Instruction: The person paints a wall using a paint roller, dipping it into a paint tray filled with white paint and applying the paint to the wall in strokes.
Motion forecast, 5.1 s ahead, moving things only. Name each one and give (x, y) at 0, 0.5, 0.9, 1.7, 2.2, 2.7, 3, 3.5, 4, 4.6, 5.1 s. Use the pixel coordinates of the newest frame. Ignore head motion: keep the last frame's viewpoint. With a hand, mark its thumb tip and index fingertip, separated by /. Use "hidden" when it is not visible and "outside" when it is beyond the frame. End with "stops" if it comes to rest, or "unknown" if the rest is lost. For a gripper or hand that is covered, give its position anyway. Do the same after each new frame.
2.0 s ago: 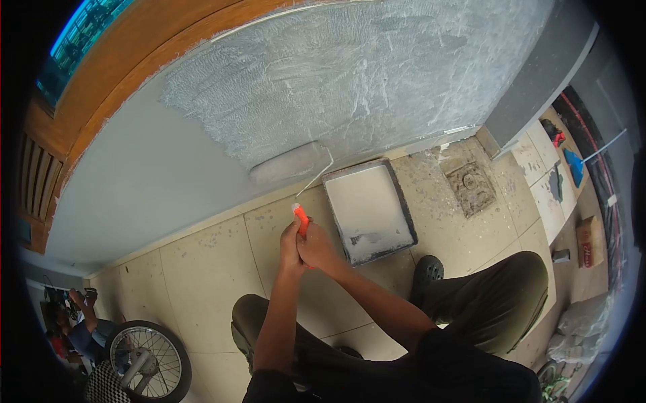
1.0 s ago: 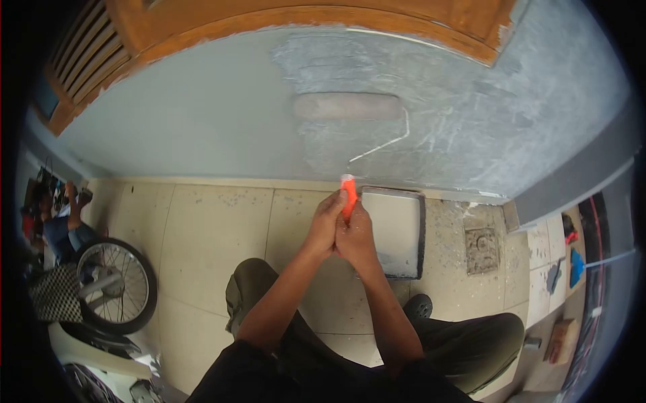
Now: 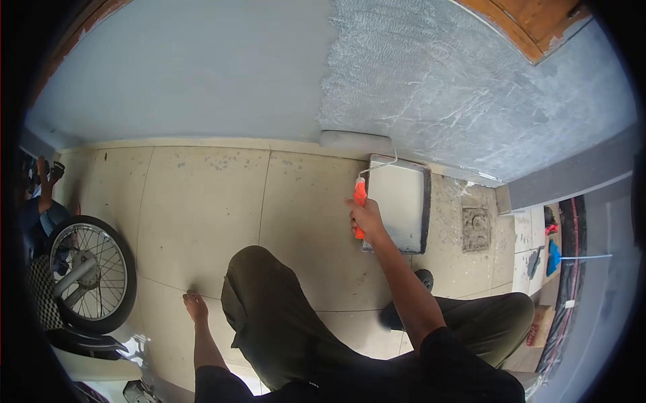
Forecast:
paint roller with orange handle: (355, 143) (355, 40) (327, 127) (460, 56) (430, 136) (431, 139) (513, 68) (443, 115) (460, 90) (432, 110) (411, 133)
left hand: (197, 292)/(195, 293) (194, 288)/(183, 287) (197, 288)/(185, 290) (152, 223)/(156, 224) (286, 200)/(287, 185) (277, 190)/(271, 167) (274, 181)/(267, 156) (270, 178)/(262, 154) (280, 183)/(278, 156) (285, 178)/(285, 153) (283, 182)/(283, 161)
right hand: (347, 196)/(355, 208) (363, 145)/(360, 173) (327, 188)/(327, 206) (448, 155)/(439, 180) (424, 192)/(418, 212) (430, 194)/(424, 211) (509, 163)/(493, 187) (441, 188)/(433, 205) (470, 176)/(457, 197) (431, 183)/(422, 203) (428, 188)/(420, 209)

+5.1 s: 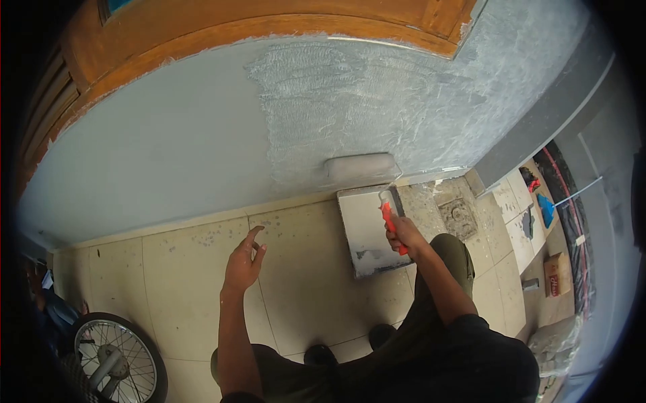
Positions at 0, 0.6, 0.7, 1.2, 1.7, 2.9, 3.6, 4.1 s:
paint roller with orange handle: (360, 167) (398, 124) (386, 146) (387, 141) (402, 109) (426, 167) (408, 168) (403, 169)
black tray of white paint: (373, 230) (373, 230) (373, 230) (373, 230) (373, 230) (374, 228) (357, 235) (332, 241)
left hand: (265, 247)/(260, 229) (270, 249)/(260, 226) (269, 251)/(261, 228) (271, 251)/(263, 231) (267, 258)/(258, 240) (343, 230)/(340, 228) (325, 238)/(324, 236) (295, 241)/(292, 240)
right hand: (391, 209)/(390, 229) (429, 189)/(423, 207) (415, 201)/(411, 217) (425, 196)/(421, 214) (441, 178)/(437, 196) (449, 209)/(441, 226) (443, 204)/(437, 224) (436, 203)/(432, 224)

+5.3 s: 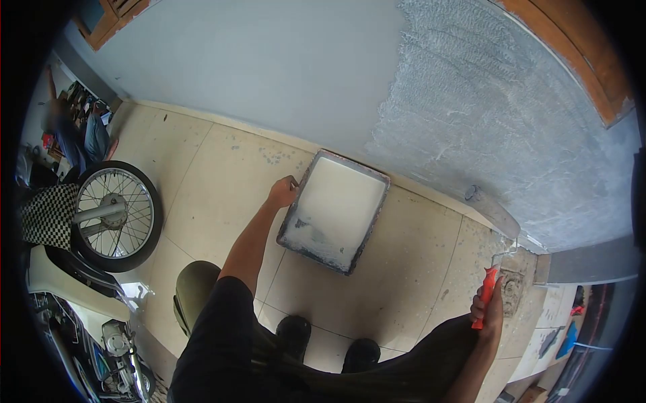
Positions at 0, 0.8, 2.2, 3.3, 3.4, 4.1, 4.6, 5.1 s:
paint roller with orange handle: (493, 212) (494, 218) (489, 217) (387, 176) (386, 177) (251, 138) (160, 158) (232, 193)
black tray of white paint: (334, 212) (313, 203) (300, 194) stops
left hand: (296, 189)/(294, 185) (275, 180)/(274, 178) (232, 137)/(231, 129) (193, 271)/(189, 269) (195, 272)/(190, 270) (201, 273)/(194, 270) (183, 260)/(183, 257) (186, 271)/(189, 266)
right hand: (505, 276)/(483, 293) (508, 285)/(485, 301) (506, 282)/(487, 300) (386, 228)/(390, 241) (385, 233)/(388, 246) (256, 229)/(259, 240) (184, 222)/(198, 231) (231, 236)/(238, 242)

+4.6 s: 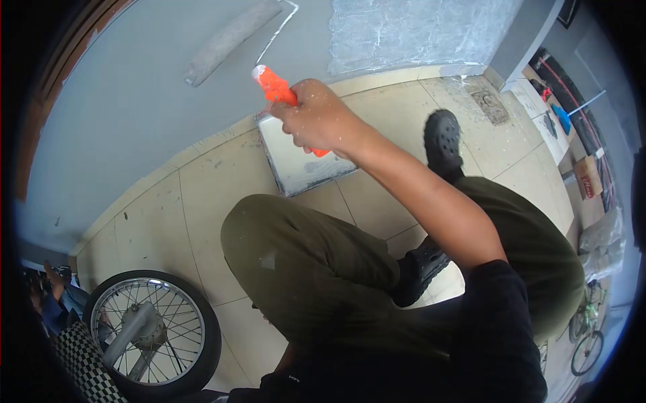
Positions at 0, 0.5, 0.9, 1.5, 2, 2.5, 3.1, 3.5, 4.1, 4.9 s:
paint roller with orange handle: (232, 40) (337, 10) (297, 73) (273, 94) (286, 79) (303, 86) (196, 133) (211, 109) (210, 106) (233, 100)
left hand: (253, 306)/(249, 305) (272, 289)/(269, 285) (210, 142)/(218, 134) (239, 139)/(232, 121) (255, 129)/(252, 109) (345, 114)/(354, 131) (250, 137)/(252, 130) (265, 132)/(267, 122) (270, 135)/(273, 125) (291, 135)/(297, 129)
right hand: (274, 110)/(290, 121) (333, 83)/(339, 93) (312, 133)/(317, 136) (301, 128)/(309, 138) (318, 121)/(325, 134) (329, 156)/(332, 155) (345, 98)/(337, 79) (402, 82)/(406, 64) unknown

